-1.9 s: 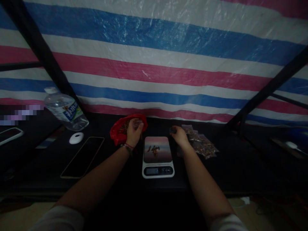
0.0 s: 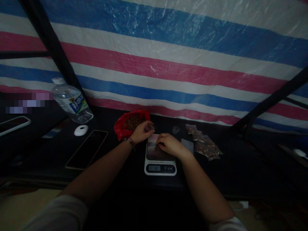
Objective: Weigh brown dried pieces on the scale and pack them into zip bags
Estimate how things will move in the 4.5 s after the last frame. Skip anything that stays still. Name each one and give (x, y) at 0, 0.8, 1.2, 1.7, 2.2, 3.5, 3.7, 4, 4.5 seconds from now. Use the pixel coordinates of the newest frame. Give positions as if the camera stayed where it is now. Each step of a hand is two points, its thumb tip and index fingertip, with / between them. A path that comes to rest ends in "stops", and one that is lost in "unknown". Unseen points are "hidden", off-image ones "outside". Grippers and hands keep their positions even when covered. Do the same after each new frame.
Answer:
clear zip bag: (149, 127) (150, 128) (150, 130) (151, 132) (150, 131) (149, 128) (149, 129) (151, 132) (151, 134)
small heap of brown dried pieces: (157, 147) (158, 145) (158, 144) (149, 131) hidden hidden hidden hidden hidden
left hand: (154, 131)/(154, 125) (154, 133)/(155, 127) (154, 134)/(156, 128) (156, 137)/(156, 129) (153, 134)/(155, 127) (153, 132)/(154, 126) (154, 132)/(154, 126) (156, 137)/(157, 130) (155, 138)/(156, 134)
right hand: (160, 145)/(156, 146) (162, 146)/(157, 145) (163, 143)/(158, 142) (153, 131)/(150, 132) (152, 131)/(145, 131) (158, 144)/(155, 145) (160, 141)/(156, 143) (160, 137)/(157, 137) (155, 134)/(151, 135)

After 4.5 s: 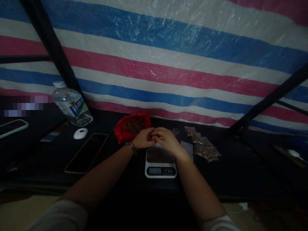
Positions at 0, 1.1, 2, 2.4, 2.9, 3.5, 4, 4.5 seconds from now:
clear zip bag: (151, 137) (152, 134) (161, 135) (162, 137) (162, 140) (161, 142) (160, 144) (164, 139)
left hand: (155, 140)/(156, 136) (158, 142)/(157, 124) (161, 142)/(161, 140) (159, 135)/(159, 136) (158, 134)/(156, 136) (159, 136)/(159, 136) (160, 137)/(159, 137) (157, 133)/(157, 134)
right hand: (155, 137)/(151, 137) (155, 137)/(153, 138) (167, 132)/(167, 132) (167, 132)/(166, 132) (166, 133)/(165, 134) (163, 137)/(162, 137) (162, 137)/(162, 138) (169, 132)/(166, 134)

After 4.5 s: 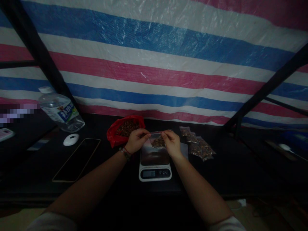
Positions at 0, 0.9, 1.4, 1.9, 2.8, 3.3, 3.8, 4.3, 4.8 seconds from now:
clear zip bag: (157, 141) (190, 128) (188, 134) stops
small clear measuring cup: (170, 132) (170, 132) (170, 132) (171, 132) (171, 131) (171, 132) (173, 131) (172, 131) (144, 123)
red plastic bag of dried pieces: (125, 130) (125, 130) (127, 129) (130, 127) (135, 123) (136, 123) (134, 116) (145, 124) (134, 124)
left hand: (150, 135)/(150, 136) (131, 123)/(129, 126) (135, 131)/(134, 128) unknown
right hand: (162, 133)/(159, 135) (193, 121)/(195, 119) (170, 133)/(172, 125) (168, 133)/(169, 128) (167, 133)/(167, 128) (167, 133)/(167, 128) (168, 133)/(168, 128) (167, 133)/(169, 126) (144, 128)/(142, 121)

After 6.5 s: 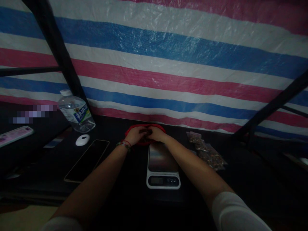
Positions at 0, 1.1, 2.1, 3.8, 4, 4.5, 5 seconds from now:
small clear measuring cup: (149, 132) (148, 132) (168, 147) stops
stack of empty zip bags: (199, 160) (199, 160) (199, 160) hidden hidden (184, 150) (185, 147)
left hand: (147, 133)/(148, 130) (141, 130)/(146, 125) (145, 137)/(144, 131) (148, 128)/(148, 126) (149, 128)/(148, 126) (146, 131)/(148, 129) unknown
right hand: (146, 137)/(146, 137) (148, 137)/(146, 132) (167, 153)/(165, 144) (176, 137)/(174, 139) (177, 137)/(175, 139) (178, 137)/(176, 138) (190, 132)/(187, 131)

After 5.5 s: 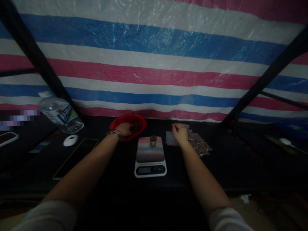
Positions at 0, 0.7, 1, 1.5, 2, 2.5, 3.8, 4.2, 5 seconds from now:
handful of brown dried pieces: hidden hidden (132, 127) (149, 146) (148, 148) stops
left hand: (132, 134)/(134, 130) (132, 130)/(133, 128) (135, 131)/(136, 129) (150, 152)/(151, 150) (146, 147)/(148, 142) (135, 132)/(131, 130) (153, 152)/(154, 154) (148, 143)/(152, 144) (139, 146)/(139, 146)

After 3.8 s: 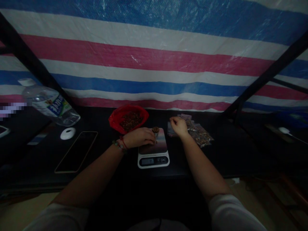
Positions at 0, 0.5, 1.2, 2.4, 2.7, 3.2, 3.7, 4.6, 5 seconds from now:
left hand: (155, 144)/(157, 145) (151, 135)/(154, 136) (141, 138)/(141, 138) (146, 145)/(151, 140) (146, 141)/(149, 141) (147, 141)/(150, 141) (147, 141)/(148, 141) (129, 122)/(130, 120) (134, 127)/(132, 119)
right hand: (171, 119)/(169, 120) (171, 120)/(169, 120) (171, 120)/(168, 120) (170, 120)/(168, 120) (170, 120)/(168, 120) (170, 120)/(168, 120) (170, 120)/(168, 120) (170, 120)/(168, 120) (171, 127)/(170, 127)

